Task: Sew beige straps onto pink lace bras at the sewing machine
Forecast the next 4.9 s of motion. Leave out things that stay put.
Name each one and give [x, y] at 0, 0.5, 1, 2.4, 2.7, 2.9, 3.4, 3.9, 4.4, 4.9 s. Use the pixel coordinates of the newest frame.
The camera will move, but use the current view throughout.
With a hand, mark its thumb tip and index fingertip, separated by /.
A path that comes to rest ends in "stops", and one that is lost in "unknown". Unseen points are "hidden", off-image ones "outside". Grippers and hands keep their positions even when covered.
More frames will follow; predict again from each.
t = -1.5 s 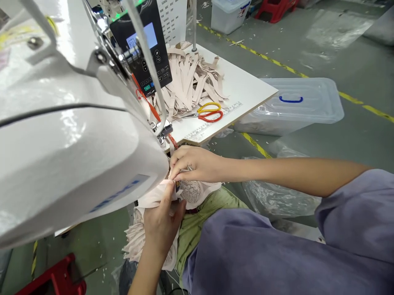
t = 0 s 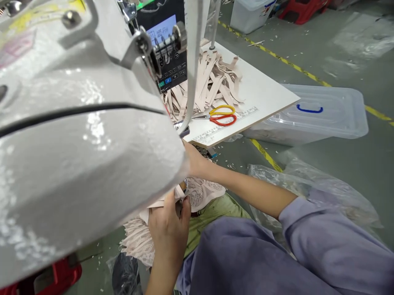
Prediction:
red and yellow scissors: [219, 116] [219, 116] [219, 116] [219, 116] [219, 116] [219, 116] [224, 154] [232, 211] [221, 212] [207, 217]
pink lace bra with strap: [188, 195] [189, 194] [191, 192] [195, 208] [193, 209] [191, 206] [200, 197] [189, 207] [189, 209] [186, 207]
left hand: [183, 198]/[171, 180] [185, 198]/[172, 178] [185, 198]/[173, 178] [188, 209]/[191, 221] [185, 212]/[190, 223] [184, 209]/[190, 217] [183, 202]/[184, 210] [176, 206]/[185, 216] [178, 211]/[179, 221] [175, 208]/[179, 218]
right hand: [169, 158]/[159, 151] [169, 157]/[162, 153] [170, 156]/[163, 148] [195, 208]/[188, 204] [193, 212]/[188, 201] [190, 211]/[185, 208] unknown

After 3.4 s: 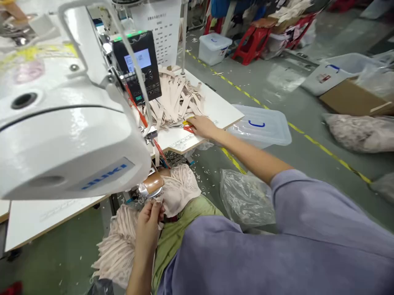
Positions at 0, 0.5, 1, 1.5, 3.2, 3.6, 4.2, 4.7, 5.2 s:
red and yellow scissors: [196, 160] [203, 204] [195, 205] [186, 209] [191, 121] stops
pink lace bra with strap: [174, 195] [162, 205] [162, 207] [159, 206] [156, 214] [155, 197] [157, 194] stops
left hand: [158, 200]/[160, 209] [152, 205]/[160, 214] [154, 210]/[155, 219] [151, 207]/[155, 216] unknown

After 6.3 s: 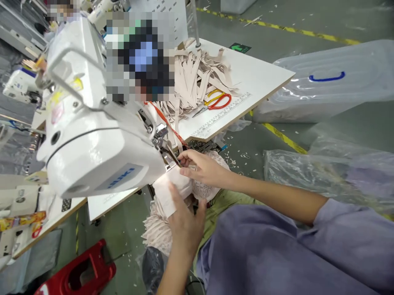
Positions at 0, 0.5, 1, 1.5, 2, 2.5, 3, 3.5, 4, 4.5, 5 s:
pink lace bra with strap: [184, 185] [204, 179] stops
pink lace bra: hidden [167, 227] [214, 233] [217, 194] [215, 204] [199, 217] [208, 207] [196, 197] [184, 199] [184, 208] [189, 211]
beige strap: hidden hidden hidden hidden [179, 142] [217, 197] [201, 173] [190, 162] [178, 175] [178, 176] [176, 178]
left hand: [203, 200]/[170, 183] [165, 239]/[167, 251] [188, 208]/[189, 209] [199, 186]/[204, 193] [195, 193]/[198, 202] [193, 207]/[190, 191] [201, 199]/[219, 214] [190, 189]/[194, 176] [172, 188]/[172, 176] [173, 186]/[170, 173] [177, 188]/[183, 180]
right hand: [178, 171]/[177, 164] [231, 157]/[230, 148] [203, 245]/[206, 239] [173, 124]/[179, 122] [172, 127]/[175, 121] [202, 180]/[212, 174] [206, 144]/[211, 140] [182, 155]/[182, 161] [169, 156]/[173, 155] [167, 156]/[167, 156] [166, 157]/[167, 159]

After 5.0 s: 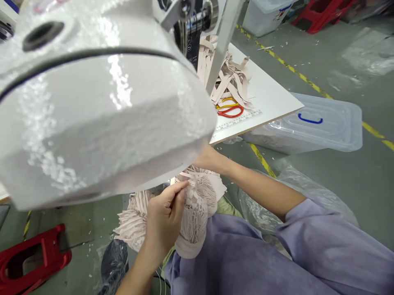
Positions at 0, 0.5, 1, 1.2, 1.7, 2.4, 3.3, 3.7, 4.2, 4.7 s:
pink lace bra: [191, 220] [190, 217] [187, 212] [187, 213] [189, 211] [190, 211] [185, 204] [184, 203] [190, 193] [188, 189]
beige strap: [181, 179] [179, 181] hidden hidden hidden hidden hidden hidden [184, 168] hidden
left hand: [181, 192]/[187, 183] [185, 193]/[193, 186] [179, 184]/[184, 177] [180, 182]/[185, 177] [180, 182]/[184, 176] [181, 181]/[186, 176] [170, 188]/[175, 183] [170, 186]/[175, 182] [196, 193]/[181, 175] [192, 190]/[184, 171]
right hand: [175, 153]/[175, 154] [178, 153]/[179, 154] [177, 152]/[185, 154] [178, 151]/[185, 154] [177, 152]/[187, 151] [176, 152]/[184, 153] [171, 152]/[172, 150] stops

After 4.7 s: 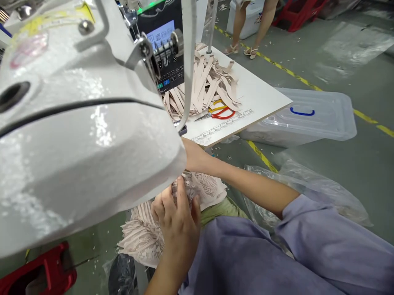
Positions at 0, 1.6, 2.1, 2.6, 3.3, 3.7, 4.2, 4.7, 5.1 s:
pink lace bra: [187, 197] [177, 209] [174, 209] [193, 209] [212, 248] outside [239, 228] [205, 203] [198, 223]
beige strap: hidden hidden hidden [231, 238] [213, 224] [227, 222] [221, 177] [210, 191] [200, 202]
left hand: [190, 197]/[180, 179] [158, 192]/[159, 198] [156, 191]/[156, 207] [170, 211]/[163, 219] [212, 237]/[214, 242] [257, 282]/[256, 242] [221, 228]/[219, 231] [162, 214]/[158, 208] [170, 219]/[171, 212]

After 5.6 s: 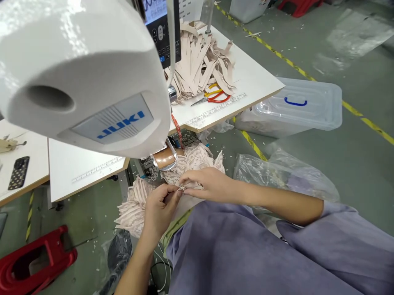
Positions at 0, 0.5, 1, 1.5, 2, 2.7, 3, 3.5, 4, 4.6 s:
pink lace bra: [188, 197] [193, 195] [191, 202] [193, 192] [191, 206] [188, 188] [190, 187] [187, 189] [185, 183] [178, 174]
beige strap: [183, 188] [190, 182] [191, 177] [185, 182] [178, 187] [184, 170] [187, 169] [185, 173] [177, 161] [175, 160]
left hand: [180, 191]/[180, 194] [182, 190]/[182, 193] [176, 193]/[181, 188] [179, 196]/[183, 196] [177, 187]/[177, 187] [171, 183]/[173, 182] [172, 184]/[176, 183] [172, 180]/[176, 174] [165, 172]/[167, 172] [154, 172]/[161, 159]
right hand: [185, 192]/[180, 186] [187, 188]/[183, 190] [188, 185]/[186, 186] [190, 204]/[193, 207] [183, 197]/[183, 202] [181, 170]/[180, 173] [180, 174]/[178, 178] [181, 179]/[177, 181] [171, 165]/[176, 170] [168, 157]/[165, 155]

